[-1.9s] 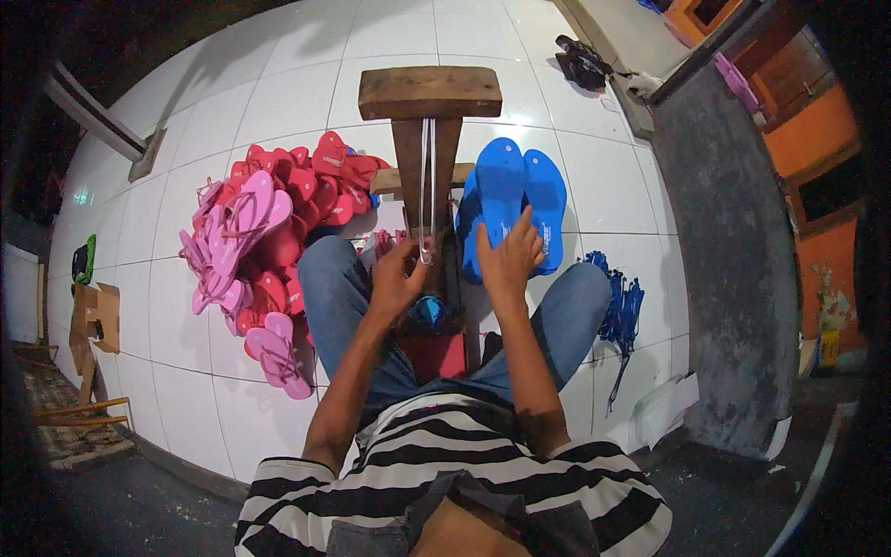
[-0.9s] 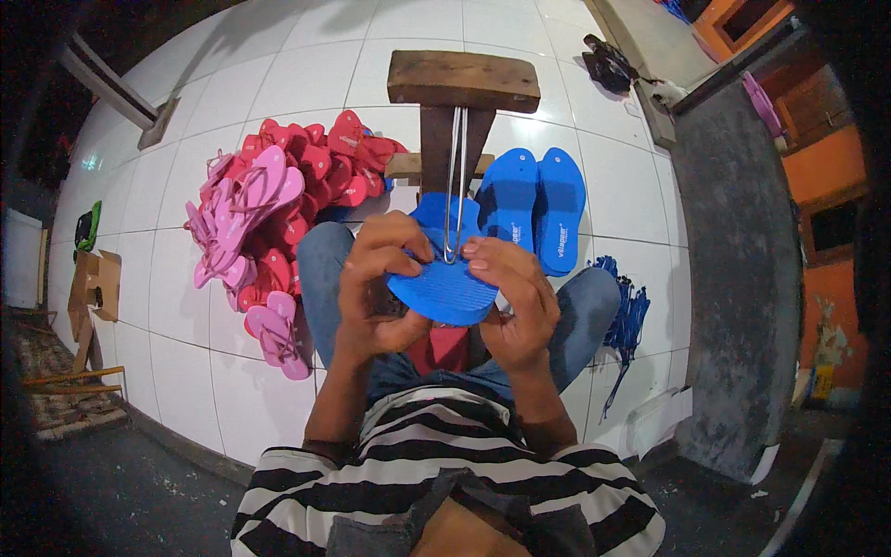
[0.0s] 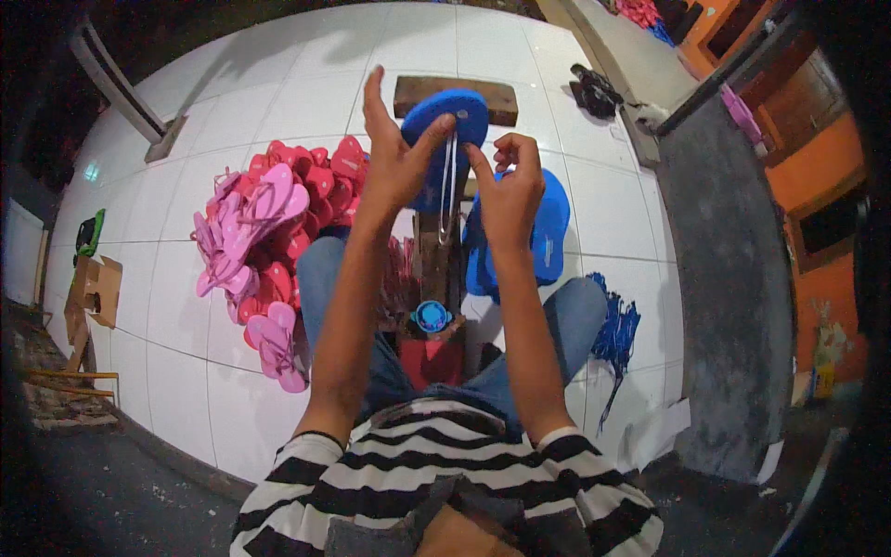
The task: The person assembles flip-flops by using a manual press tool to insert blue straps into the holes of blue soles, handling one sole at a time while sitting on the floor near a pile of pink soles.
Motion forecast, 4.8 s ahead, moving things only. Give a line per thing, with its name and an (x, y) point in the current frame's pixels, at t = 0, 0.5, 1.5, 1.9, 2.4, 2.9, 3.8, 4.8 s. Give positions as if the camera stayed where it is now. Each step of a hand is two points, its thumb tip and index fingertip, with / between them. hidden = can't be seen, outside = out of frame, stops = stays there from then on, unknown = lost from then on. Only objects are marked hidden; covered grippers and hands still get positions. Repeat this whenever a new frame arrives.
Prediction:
blue flip-flop sole: (443, 143) (456, 94) stops
blue flip-flop sole: (550, 223) (550, 218) (450, 258) (456, 249) (451, 225) (446, 202) (449, 165) (449, 165)
left hand: (451, 121)/(379, 74) (446, 262)/(436, 242) (429, 282)/(424, 246) (438, 251)/(419, 219) (430, 196)/(414, 163) (435, 113)/(393, 69) (369, 221)/(363, 198) (418, 307)/(415, 290)
right hand: (475, 150)/(504, 141) (538, 230)/(584, 220) (456, 283)/(479, 247) (462, 271)/(490, 225) (498, 204)/(500, 168) (498, 134)/(499, 119) (436, 263)/(432, 275) (562, 357)/(569, 360)

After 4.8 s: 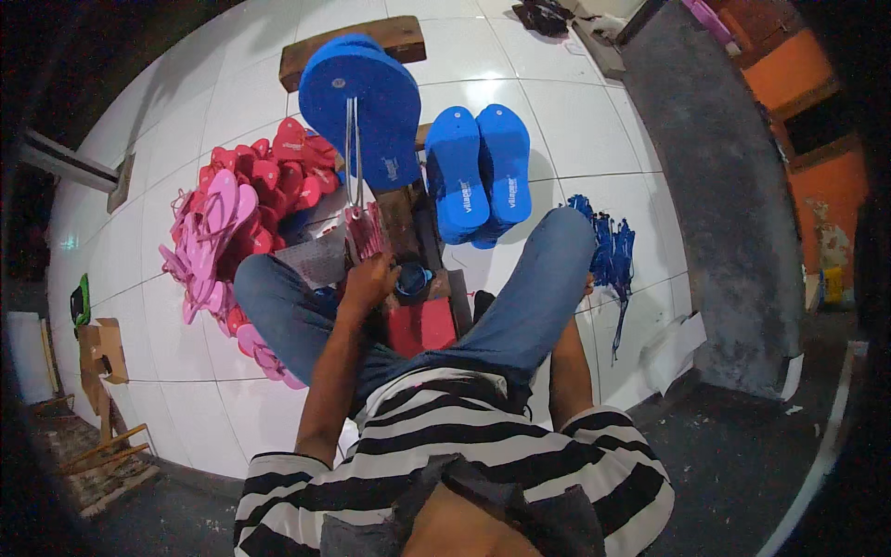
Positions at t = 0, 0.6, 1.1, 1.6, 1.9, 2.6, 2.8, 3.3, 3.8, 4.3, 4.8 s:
blue flip-flop strap: hidden (635, 233) (454, 251) (526, 266) (533, 241) (417, 264) (390, 273) (371, 239) (385, 252) (395, 284) (405, 315)
blue flip-flop strap: hidden hidden (441, 289) (414, 345) (412, 340) (407, 328) (407, 328) (407, 328) (407, 328) (445, 313) (435, 310)
left hand: (397, 270)/(390, 254) (424, 260)/(422, 243) (450, 239)/(444, 224) (371, 295)/(376, 301) (407, 288)/(409, 282) (420, 281)/(422, 275) (380, 258)/(379, 253) (350, 213)/(364, 212) (370, 228)/(377, 226) (422, 341)/(421, 328) (425, 314)/(417, 285)
right hand: (564, 288)/(571, 289) (620, 228)/(628, 221) (455, 261)/(461, 233) (546, 202)/(535, 219) (539, 181)/(514, 188) (419, 236)/(404, 227) (397, 264)/(398, 238) (395, 258)/(389, 255) (414, 267)/(411, 262) (465, 306)/(465, 299) (460, 306)/(457, 293)

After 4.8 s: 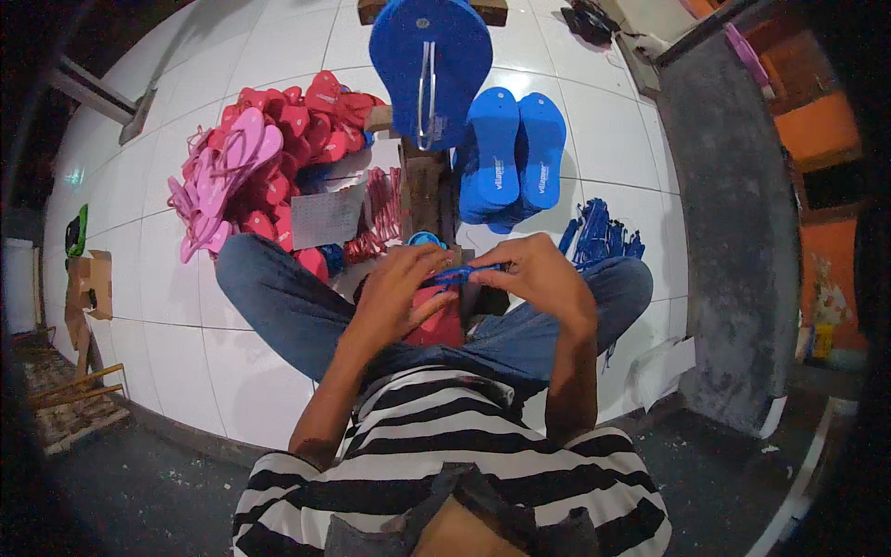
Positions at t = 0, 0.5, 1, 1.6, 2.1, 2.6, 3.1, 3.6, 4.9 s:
blue flip-flop sole: (432, 71) (432, 71) (431, 68) (433, 66) (430, 66) (431, 78) (432, 142) (420, 211) (453, 190)
blue flip-flop strap: (416, 280) (420, 311) stops
blue flip-flop strap: (459, 274) (450, 224) (433, 132) (539, 230) (538, 217) hidden hidden hidden hidden
left hand: (440, 282)/(438, 250) (451, 235)/(454, 217) (395, 40)/outside (433, 40)/(420, 6) (430, 39)/(417, 6) (415, 49)/(403, 22) (414, 114)/(407, 92) (411, 202)/(398, 178) (410, 197)/(393, 160)
right hand: (479, 278)/(477, 265) (461, 191)/(454, 173) (446, 156)/(445, 128) (451, 155)/(446, 104) (449, 142)/(440, 93) (461, 126)/(466, 90) (452, 115)/(454, 102) (441, 225)/(465, 204) (441, 198)/(456, 158)

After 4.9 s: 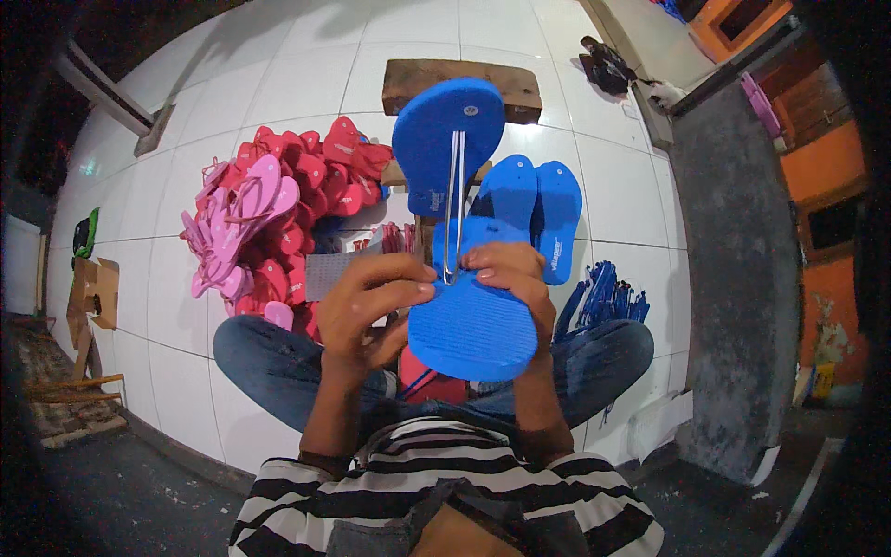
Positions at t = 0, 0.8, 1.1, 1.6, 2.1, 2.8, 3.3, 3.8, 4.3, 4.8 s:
blue flip-flop sole: (476, 299) (472, 142) (471, 153) (471, 153) (471, 153) (471, 153) (471, 153) (479, 157) (478, 188) (474, 243)
blue flip-flop strap: hidden (449, 276) (459, 263) (463, 291) (458, 274) (465, 312) (441, 305) (462, 322) (462, 392) (411, 432)
left hand: (436, 311)/(423, 283) (431, 145)/(411, 146) (445, 283)/(446, 272) (462, 334)/(457, 317) (429, 306)/(432, 307) (449, 285)/(450, 287) (398, 163)/(391, 135) (475, 154)/(457, 119) (465, 170)/(469, 152) (470, 243)/(465, 232)
right hand: (464, 308)/(483, 276) (484, 176)/(567, 152) (451, 276)/(460, 265) (471, 313)/(472, 304) (489, 303)/(490, 293) (458, 298)/(460, 272) (451, 283)/(473, 263) (456, 244)/(463, 234) (464, 206)/(475, 135) (471, 259)/(476, 221)

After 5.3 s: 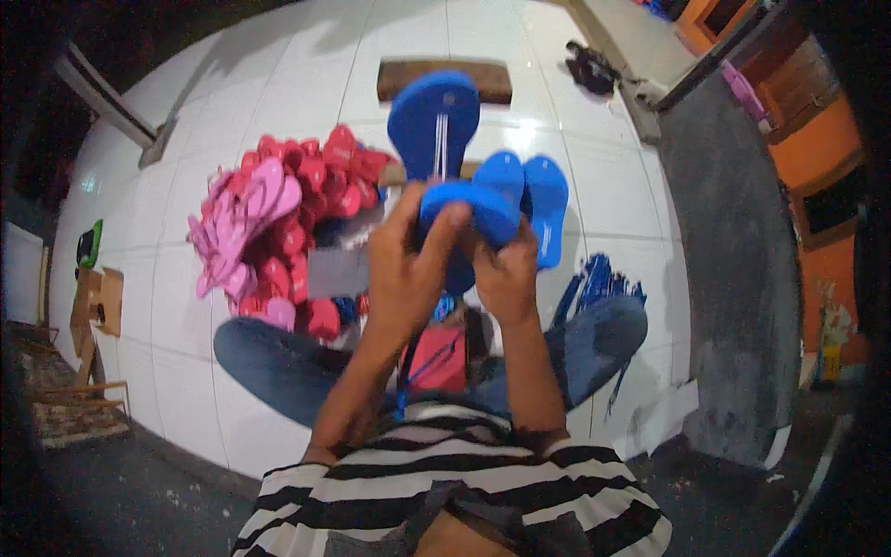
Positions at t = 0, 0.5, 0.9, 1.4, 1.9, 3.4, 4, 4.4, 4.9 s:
blue flip-flop sole: (466, 230) (472, 210) (465, 193) (469, 197) (467, 213) (406, 313) (435, 344) (432, 349) (435, 339)
blue flip-flop strap: (406, 365) (436, 313) (431, 318) (469, 325) (466, 339) (437, 361) (482, 392) (484, 394) (487, 385)
left hand: (461, 207)/(453, 197) (454, 174)/(454, 173) (453, 139)/(463, 136) (447, 145)/(457, 136) (454, 181)/(458, 179) (402, 259)/(395, 246) (417, 319)/(421, 323) (417, 334)/(419, 333) (414, 331)/(419, 319)
right hand: (461, 229)/(459, 197) (452, 202)/(465, 162) (456, 227)/(467, 208) (455, 228)/(453, 234) (463, 235)/(482, 217) (419, 333)/(425, 333) (448, 332)/(438, 345) (447, 346)/(435, 357) (443, 339)/(440, 337)

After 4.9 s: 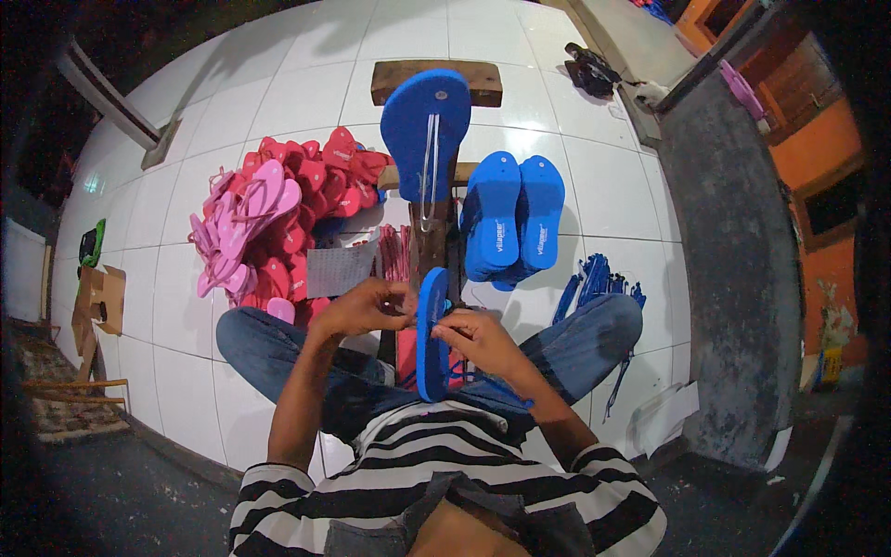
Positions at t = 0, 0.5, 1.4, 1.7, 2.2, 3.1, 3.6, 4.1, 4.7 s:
blue flip-flop sole: (432, 334) (442, 329) (425, 300) (412, 267) (402, 264) (423, 129) (423, 146) stops
blue flip-flop strap: (483, 380) (480, 387) (428, 352) (454, 360) (433, 322) (396, 251) (401, 275) (450, 280) (446, 219)
left hand: (410, 325)/(415, 313) (421, 319)/(426, 305) (406, 253)/(415, 225) (411, 258)/(420, 211) (428, 293)/(386, 257) (433, 117)/(371, 71) (397, 262)/(406, 243) (436, 283)/(444, 264) (396, 198)/(378, 174)
right hand: (439, 333)/(437, 332) (451, 323)/(453, 312) (424, 336)/(433, 338) (432, 286)/(438, 257) (441, 266)/(450, 246) (448, 148)/(457, 147) (441, 238)/(431, 232) (463, 293)/(462, 303) (454, 223)/(438, 230)

